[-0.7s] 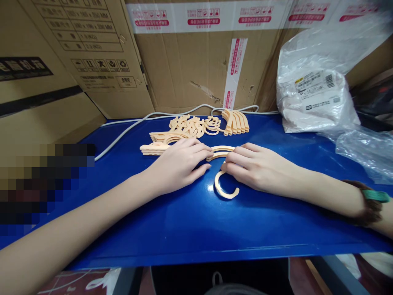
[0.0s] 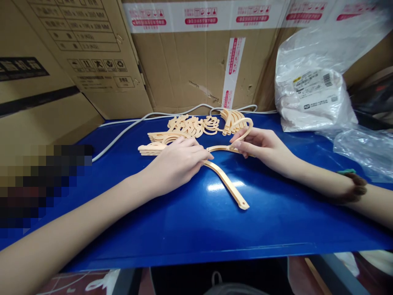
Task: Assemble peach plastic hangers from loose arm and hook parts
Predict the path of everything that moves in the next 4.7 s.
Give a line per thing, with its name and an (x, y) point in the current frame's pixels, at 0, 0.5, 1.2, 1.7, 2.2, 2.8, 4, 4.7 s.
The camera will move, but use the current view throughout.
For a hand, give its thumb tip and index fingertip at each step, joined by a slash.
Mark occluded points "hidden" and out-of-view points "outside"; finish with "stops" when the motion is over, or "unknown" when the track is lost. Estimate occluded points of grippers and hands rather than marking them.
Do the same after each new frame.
peach plastic hanger hook: (245, 132) (235, 143) (235, 143) (234, 144) (234, 144) (236, 143) (240, 141) (240, 141)
curved peach hanger arm: (225, 180) (202, 184) (200, 187) (197, 170) (197, 171) (200, 169) (194, 169) (197, 169)
left hand: (205, 161)/(209, 162) (200, 156)/(208, 162) (215, 176)/(198, 169) (209, 173)/(202, 170) (204, 171)/(199, 171) (208, 171)/(204, 173) (209, 173)/(202, 175) (214, 168)/(205, 172)
right hand: (233, 145)/(233, 146) (229, 153)/(226, 156) (228, 153)/(224, 154) (229, 152)/(223, 138) (229, 152)/(224, 137) (231, 151)/(229, 139) (233, 150)/(238, 143) (234, 149)/(230, 137)

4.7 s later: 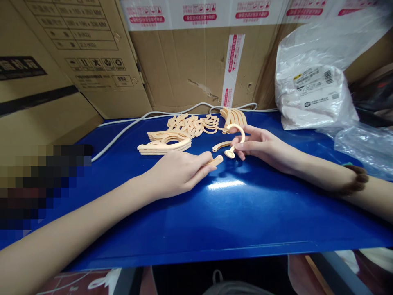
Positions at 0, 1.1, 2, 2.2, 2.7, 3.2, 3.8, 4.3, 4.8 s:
left hand: (213, 167)/(204, 171) (212, 167)/(203, 172) (211, 167)/(208, 171) (212, 168)/(209, 171) (213, 169)/(213, 172) (213, 170)/(215, 169) (215, 170)/(216, 171) (214, 169)/(215, 172) (210, 171)/(215, 168)
right hand: (233, 148)/(230, 135) (233, 153)/(223, 130) (233, 150)/(225, 129) (233, 151)/(225, 129) (233, 152)/(225, 130) (233, 152)/(224, 131) (234, 152)/(226, 132) (232, 156)/(219, 133) (232, 157)/(220, 136)

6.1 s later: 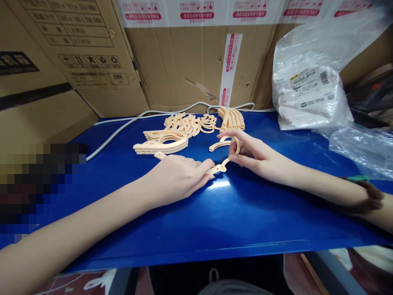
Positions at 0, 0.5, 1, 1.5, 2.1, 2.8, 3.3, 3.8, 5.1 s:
peach plastic hanger hook: (235, 151) (236, 151) (235, 152) (236, 146) (219, 131) (214, 134) (214, 138) (212, 137) (218, 145)
curved peach hanger arm: (192, 170) (191, 168) (191, 169) (190, 168) (194, 162) (192, 170) (191, 173) (191, 172) (192, 177)
curved peach hanger arm: (225, 143) (225, 143) (225, 143) (225, 143) (232, 142) (234, 146) (240, 152) (241, 165) (242, 164)
left hand: (213, 176)/(206, 169) (211, 175)/(205, 170) (210, 173)/(206, 169) (210, 169)/(212, 166) (219, 150)/(217, 157) (213, 155)/(215, 150) (217, 157)/(217, 153) (219, 154)/(218, 153) (220, 158)/(223, 155)
right hand: (229, 156)/(217, 139) (226, 160)/(217, 139) (225, 164)/(216, 140) (229, 152)/(217, 133) (232, 146)/(225, 140) (237, 145)/(234, 148) (234, 156)/(247, 162) (237, 171)/(255, 174) (229, 169)/(227, 168)

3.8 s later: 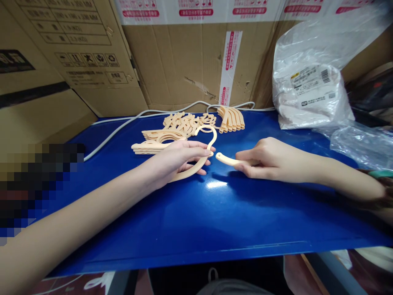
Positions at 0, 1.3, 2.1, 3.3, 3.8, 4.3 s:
peach plastic hanger hook: (212, 137) (218, 144) (214, 142) (216, 145) (218, 146) (224, 146)
curved peach hanger arm: (190, 172) (191, 177) (187, 180) (193, 179) (194, 179) (188, 171)
left hand: (219, 154)/(218, 153) (219, 158)/(223, 155) (221, 160)/(219, 162) (215, 160)/(220, 167) (216, 161)/(221, 168) (221, 167)/(218, 167)
right hand: (237, 171)/(255, 174) (229, 169)/(226, 168) (227, 171)/(221, 171) (223, 167)/(226, 175) (225, 169)/(233, 177) unknown

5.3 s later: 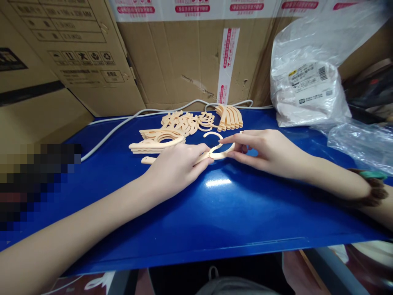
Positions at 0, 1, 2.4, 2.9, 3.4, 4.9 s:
peach plastic hanger hook: (217, 140) (220, 141) (232, 138) (232, 142) (231, 145) (226, 143)
curved peach hanger arm: (179, 164) (184, 165) (227, 167) (228, 163) stops
curved peach hanger arm: (232, 147) (225, 134) (231, 129) (230, 132) (230, 138) (226, 139)
left hand: (211, 159)/(206, 162) (213, 164)/(209, 163) (220, 169)/(220, 164) (215, 161)/(213, 161) (211, 160)/(218, 160) (183, 98)/(167, 96)
right hand: (231, 154)/(221, 146) (228, 158)/(217, 147) (241, 142)/(231, 143) (241, 143)/(230, 146) (237, 142)/(236, 146) (222, 166)/(221, 165)

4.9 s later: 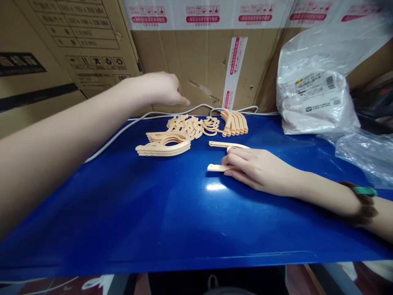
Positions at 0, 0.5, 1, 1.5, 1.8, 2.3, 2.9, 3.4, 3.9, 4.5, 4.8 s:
peach plastic hanger hook: (232, 149) (231, 150) (231, 149) (231, 149) (231, 150) (231, 149) (246, 145) (241, 148) (240, 149) (241, 144) (241, 145)
curved peach hanger arm: (232, 145) (232, 146) (232, 146) (233, 146) (233, 146) (233, 146) (244, 142) (241, 143) (239, 144) (241, 138) (240, 140)
small peach hanger clip piece: hidden hidden hidden hidden (169, 124) (164, 126) (257, 120) (216, 156) (208, 160) stops
left hand: (190, 103)/(175, 100) (195, 120)/(172, 118) (183, 123)/(173, 118) (186, 119)/(174, 117) (181, 124)/(171, 123) (173, 116)/(171, 117) (233, 113)/(213, 123) (217, 157)/(207, 169) (213, 161)/(209, 168) (214, 162)/(205, 169) (212, 161)/(205, 169)

